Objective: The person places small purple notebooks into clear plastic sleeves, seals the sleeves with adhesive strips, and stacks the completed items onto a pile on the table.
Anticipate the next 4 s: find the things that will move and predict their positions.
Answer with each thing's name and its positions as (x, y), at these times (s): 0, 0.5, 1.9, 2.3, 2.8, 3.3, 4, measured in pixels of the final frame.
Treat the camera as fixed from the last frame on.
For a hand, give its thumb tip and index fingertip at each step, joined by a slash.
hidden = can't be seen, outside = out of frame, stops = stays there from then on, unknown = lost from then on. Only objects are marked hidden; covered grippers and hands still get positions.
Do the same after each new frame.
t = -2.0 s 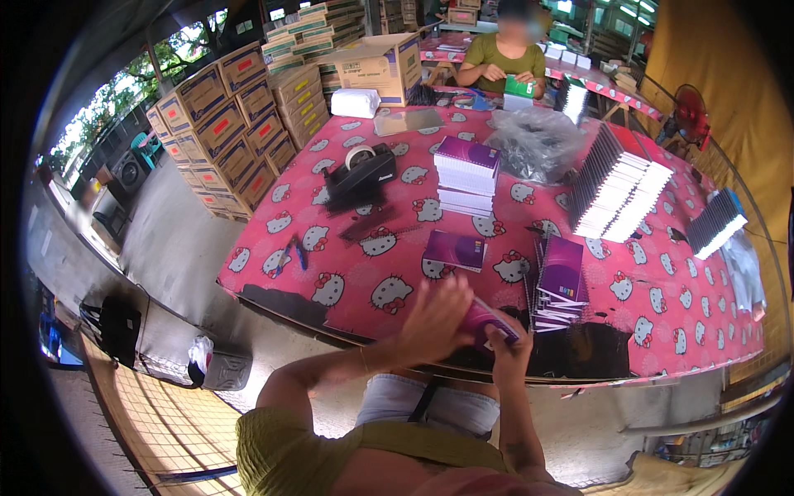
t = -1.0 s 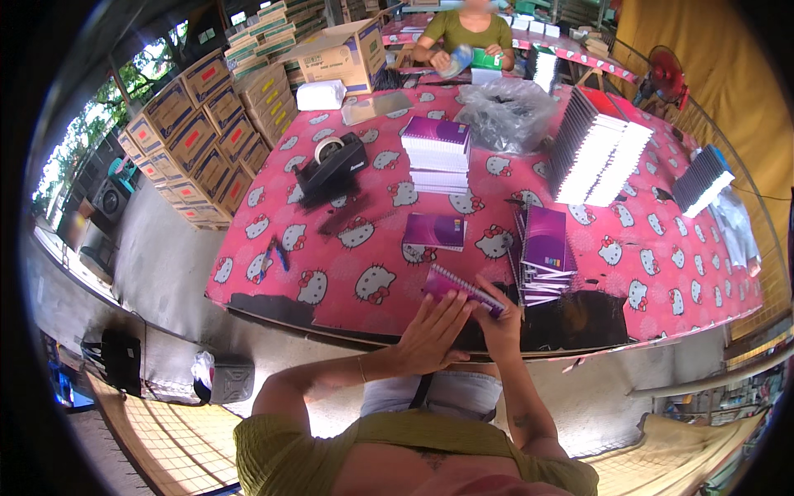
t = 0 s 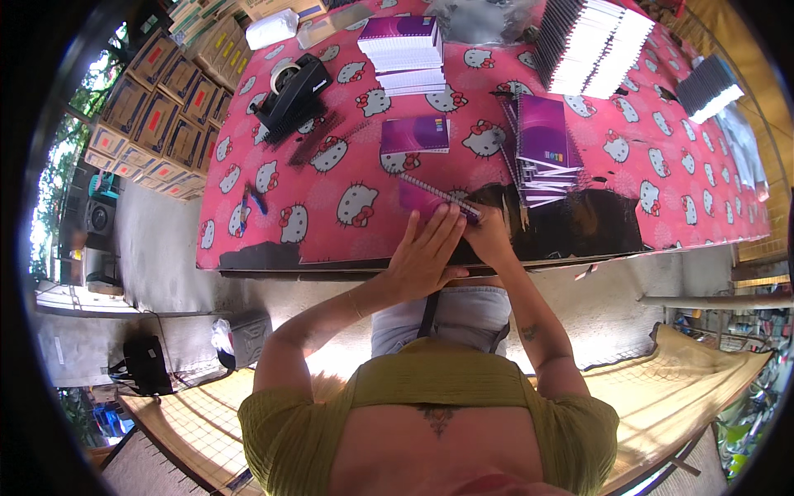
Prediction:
purple spiral notebook: (434, 203) (464, 215) (466, 223) (464, 219) (478, 213) (558, 152) (590, 111)
left hand: (466, 261)/(459, 208) (461, 216)/(457, 205) (464, 232)/(467, 215) (458, 224)/(463, 205) (466, 213)/(472, 193) unknown
right hand: (452, 216)/(449, 202) (448, 223)/(453, 207) (484, 224)/(483, 220) (482, 212)/(482, 205) (477, 222)/(478, 201) (586, 184)/(593, 168) (616, 120)/(621, 94)

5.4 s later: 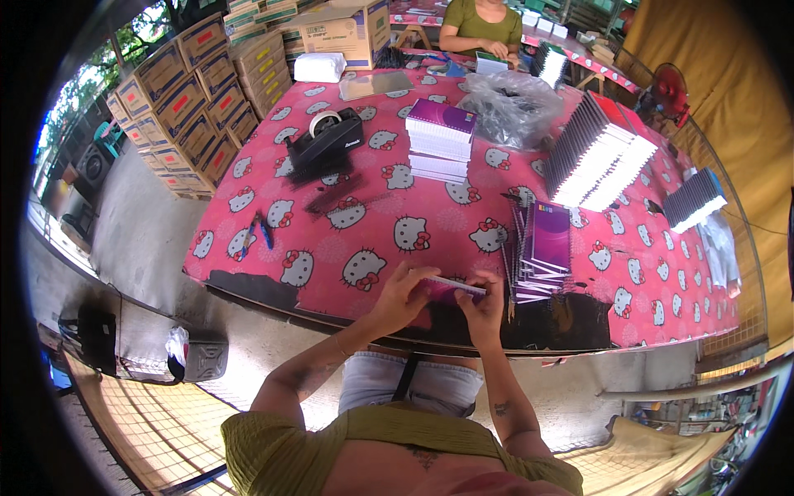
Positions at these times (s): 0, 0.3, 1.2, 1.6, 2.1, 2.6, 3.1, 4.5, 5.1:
purple spiral notebook: (449, 290) (449, 292) (451, 290) (464, 281) (453, 284) (454, 285) (454, 286) (458, 296) (456, 295)
left hand: (425, 290)/(433, 269) (412, 248)/(414, 226) (446, 103)/(449, 69) (448, 288)/(459, 262) (413, 268)/(421, 252) (412, 266)/(414, 260) (419, 262)/(416, 263) (445, 319)/(438, 269) (460, 306)/(455, 256)
right hand: (456, 293)/(474, 274) (456, 300)/(463, 294) (462, 298)/(463, 286) (465, 291)/(466, 276) (461, 293)/(460, 279) (462, 294)/(461, 280) (461, 295)/(460, 282) (459, 297)/(459, 280) (446, 303)/(442, 286)

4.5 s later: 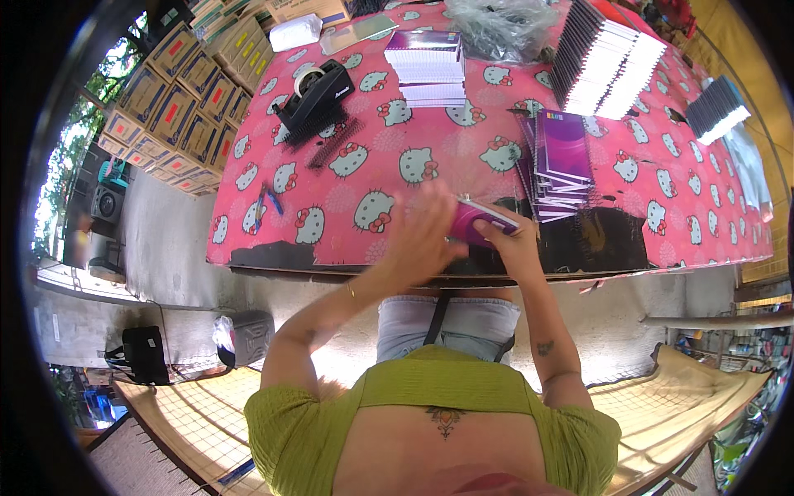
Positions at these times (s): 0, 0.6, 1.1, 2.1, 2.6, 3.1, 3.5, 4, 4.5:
purple spiral notebook: (476, 222) (476, 222) (477, 223) (476, 227) (519, 162) (564, 145) (556, 169) hidden hidden
pile of purple spiral notebooks: (558, 167) (558, 167) (558, 167) (558, 167) (558, 167) (558, 167) (554, 182) (568, 243) (573, 250)
left hand: (466, 248)/(448, 196) (480, 231)/(465, 178) (473, 241)/(473, 204) (472, 219)/(471, 212) (482, 165)/(495, 150) (520, 125)/(523, 129) (538, 141)/(551, 146) (547, 162)/(593, 199) (576, 194)/(596, 223)
right hand: (477, 223)/(475, 204) (466, 231)/(459, 214) (465, 230)/(461, 218) (495, 226)/(492, 219) (554, 185)/(561, 168) (593, 133)/(571, 154) (573, 162)/(572, 160) (530, 262)/(617, 265) (528, 271)/(625, 281)

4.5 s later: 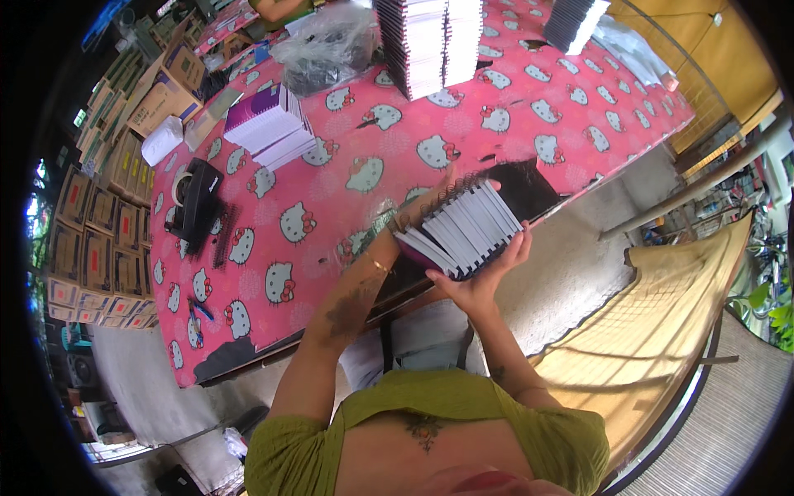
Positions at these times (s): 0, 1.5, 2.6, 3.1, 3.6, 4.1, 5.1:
purple spiral notebook: hidden hidden (418, 130) (397, 131) stops
pile of purple spiral notebooks: (462, 231) (434, 195) (414, 148) (401, 146) stops
small stack of unbound purple notebooks: (254, 112) (254, 112) (254, 112) (254, 112) (244, 111) (229, 122) (286, 194)
left hand: (440, 176)/(478, 190) (389, 146)/(428, 141) (371, 126)/(359, 129) (220, 139)/(235, 139) (226, 123)/(231, 132) (219, 130)/(223, 139) (295, 195)/(274, 179)
right hand: (427, 274)/(526, 234) (443, 193)/(479, 135) (431, 94)/(433, 101) (298, 132)/(318, 103) (269, 141)/(272, 106) (266, 147)/(270, 113) (313, 179)/(327, 146)

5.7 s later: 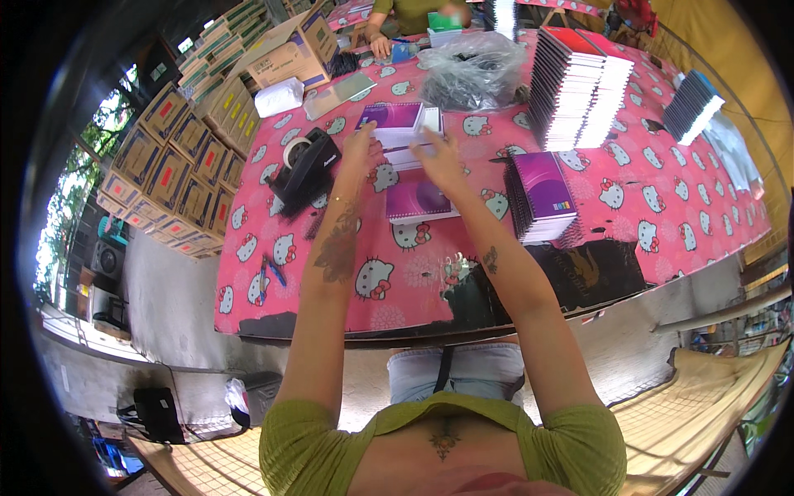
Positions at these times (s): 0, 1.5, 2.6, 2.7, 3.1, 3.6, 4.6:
thick stack of unbound purple notebooks: (391, 124) (375, 133) (379, 131) (382, 126) (368, 138) (363, 143) (388, 227)
left hand: (370, 123)/(370, 134) (355, 131)/(353, 140) (357, 129)/(361, 136) (356, 130)/(361, 136) (348, 137)/(352, 143) (355, 132)/(359, 140) (382, 227)/(376, 179)
right hand: (402, 148)/(429, 124) (414, 169)/(428, 148) (431, 155)/(432, 156) (435, 149)/(438, 154) (421, 155)/(435, 152) (416, 156)/(427, 140) (433, 188)/(441, 140)

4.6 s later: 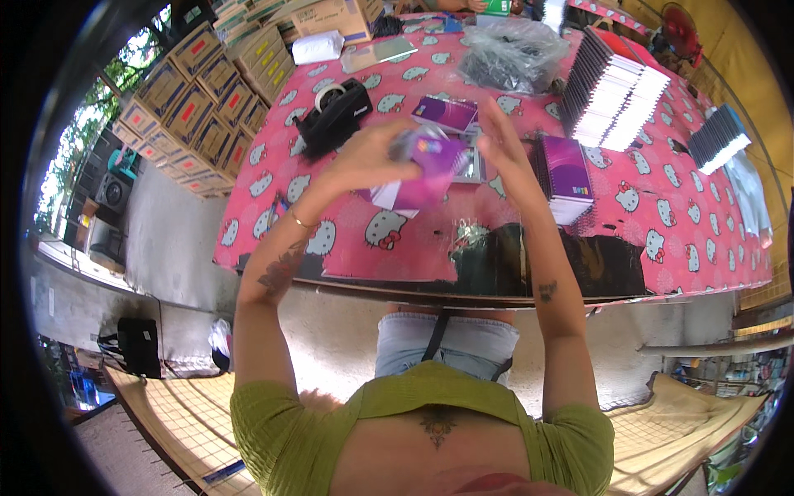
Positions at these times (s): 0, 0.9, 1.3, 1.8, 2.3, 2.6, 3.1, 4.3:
thick stack of unbound purple notebooks: (419, 170) (429, 214) (425, 212) (431, 213) (445, 140) (448, 149) stops
left hand: (411, 172)/(413, 127) (412, 240)/(404, 174) (408, 236)/(381, 171) (419, 245)/(393, 176) (429, 137)/(425, 142) (448, 120)/(432, 98) (444, 161)/(448, 132) (432, 169)/(436, 152)
right hand: (469, 144)/(484, 104) (439, 238)/(462, 166) (442, 245)/(463, 166) (443, 243)/(468, 176) (462, 126)/(466, 143) (463, 149)/(485, 122) (458, 179)/(463, 142) (474, 178)/(499, 137)

